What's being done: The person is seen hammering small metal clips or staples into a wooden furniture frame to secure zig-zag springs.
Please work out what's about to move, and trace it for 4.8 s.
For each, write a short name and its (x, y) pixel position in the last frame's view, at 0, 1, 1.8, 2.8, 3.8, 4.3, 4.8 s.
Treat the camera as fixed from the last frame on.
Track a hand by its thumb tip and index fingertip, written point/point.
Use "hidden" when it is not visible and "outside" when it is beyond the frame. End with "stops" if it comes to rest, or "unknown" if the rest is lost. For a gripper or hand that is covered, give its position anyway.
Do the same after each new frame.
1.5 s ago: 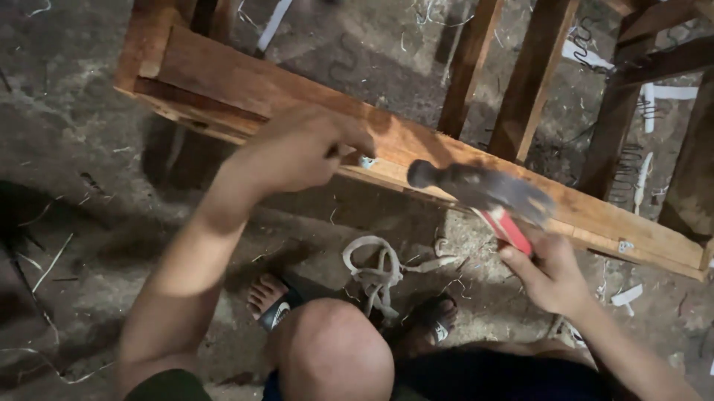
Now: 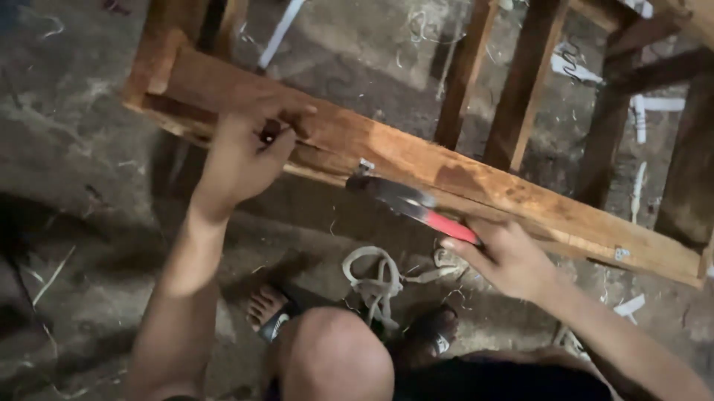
red-handled claw hammer: (446, 226) (445, 182) (536, 223) (499, 369) (552, 356) (629, 396) (568, 350)
left hand: (286, 121)/(306, 100) (301, 127)/(314, 102) (268, 81)/(259, 99) (652, 243)/(657, 217) (659, 243)/(629, 229) (608, 233)/(586, 216) (660, 177)/(623, 182)
right hand: (455, 244)/(470, 240) (456, 210)/(473, 231) (556, 246)/(553, 248) (500, 365)/(491, 374) (550, 352)/(541, 357) (631, 392)/outside (565, 355)/(570, 363)

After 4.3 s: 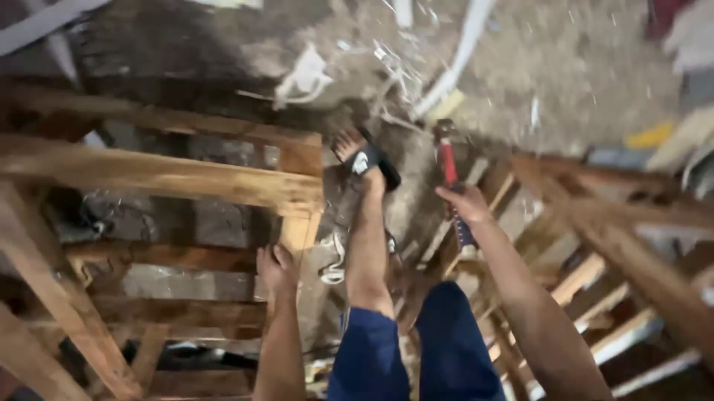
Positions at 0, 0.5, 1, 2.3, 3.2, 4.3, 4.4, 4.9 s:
red-handled claw hammer: (451, 176) (450, 65) (443, 58) stops
left hand: (278, 243)/(268, 240) (205, 215)/(223, 211) (150, 166)/(149, 180) (158, 171)/(157, 181) (193, 154)/(146, 178) (358, 78)/(355, 77) (334, 77)/(335, 78) (334, 23)/(334, 27)
right hand: (440, 190)/(447, 196) (443, 101)/(462, 77) (234, 111)/(234, 87) (203, 77)/(204, 60) unknown

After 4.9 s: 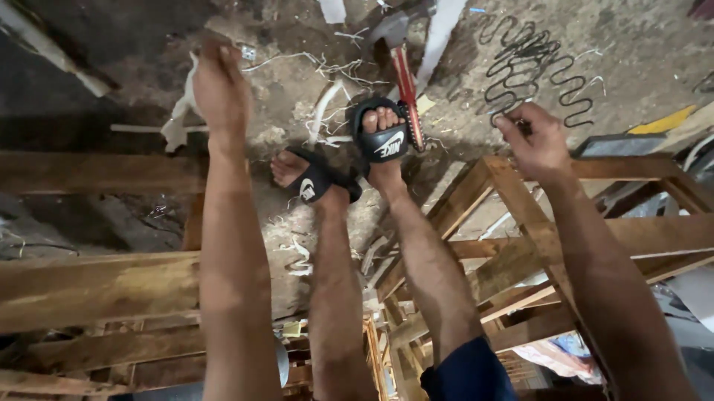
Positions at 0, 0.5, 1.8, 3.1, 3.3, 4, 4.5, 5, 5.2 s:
red-handled claw hammer: (405, 82) (405, 82) (403, 80) (456, 168) (453, 158) (408, 159) (408, 157) (422, 170) (431, 198)
bunch of black zig-zag springs: (533, 72) (537, 74) (531, 87) (449, 175) (444, 153) (397, 149) (394, 141) (408, 149) (449, 183)
small silver metal clip: (248, 52) (211, 50) hidden hidden hidden hidden hidden hidden hidden
left hand: (233, 49)/(238, 50) (225, 27)/(221, 35) (421, 65)/(386, 72) (151, 336)/(142, 322) (173, 246)/(164, 245) (147, 211)/(150, 212) (152, 229)/(149, 231) (163, 261)/(164, 258) (102, 340)/(111, 321)
right hand: (499, 121)/(507, 123) (499, 123)/(508, 127) (506, 144)/(511, 146) (468, 199)/(470, 185) (460, 185)/(476, 176) (411, 185)/(425, 167) (407, 179)/(422, 165) (418, 190)/(430, 174) (436, 232)/(452, 204)

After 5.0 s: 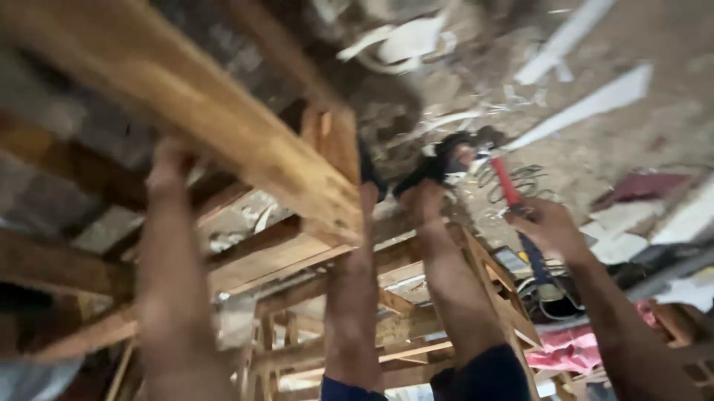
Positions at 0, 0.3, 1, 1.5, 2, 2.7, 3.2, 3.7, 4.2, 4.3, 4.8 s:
red-handled claw hammer: (515, 206) (532, 226) outside outside outside outside outside outside outside outside outside
bunch of black zig-zag springs: (511, 187) (542, 218) outside outside outside outside outside outside outside outside outside
left hand: (159, 142)/(145, 138) (111, 195)/(119, 175) unknown
right hand: (507, 219)/(509, 212) (531, 252)/(534, 238) outside outside outside outside outside outside outside outside outside

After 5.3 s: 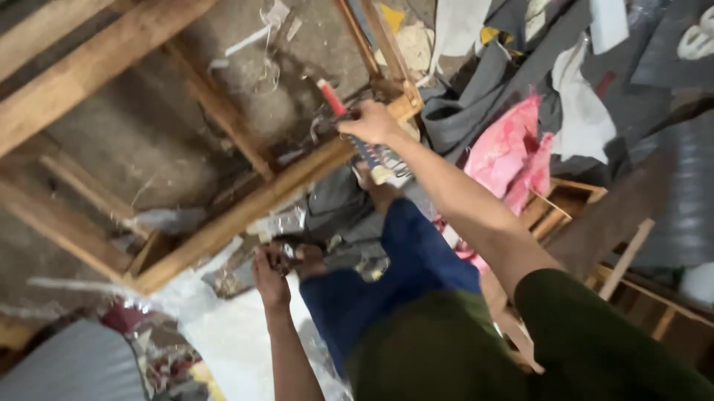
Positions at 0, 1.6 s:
red-handled claw hammer: (345, 117) (319, 87)
bunch of black zig-zag springs: (374, 150) (356, 91)
left hand: (260, 250)/(275, 258) (310, 136)/(312, 147)

